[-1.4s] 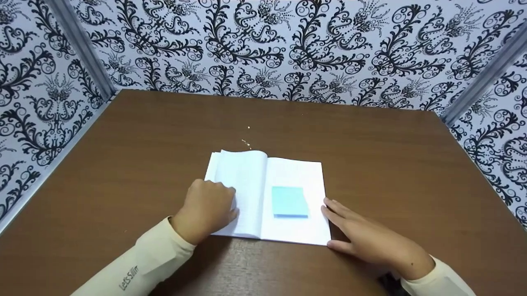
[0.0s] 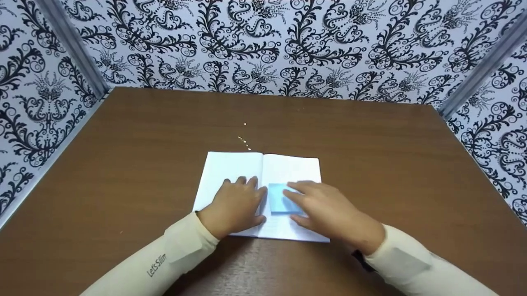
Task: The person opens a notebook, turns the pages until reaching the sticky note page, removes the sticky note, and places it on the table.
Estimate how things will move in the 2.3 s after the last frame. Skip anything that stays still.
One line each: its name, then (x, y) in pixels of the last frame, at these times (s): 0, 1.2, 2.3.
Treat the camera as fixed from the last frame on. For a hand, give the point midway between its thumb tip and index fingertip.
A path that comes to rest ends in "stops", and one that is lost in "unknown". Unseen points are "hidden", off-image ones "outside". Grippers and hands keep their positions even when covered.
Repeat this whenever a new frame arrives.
light blue sticky note pad: (286, 199) (289, 176) (340, 175)
right hand: (290, 206) (296, 180) (345, 179)

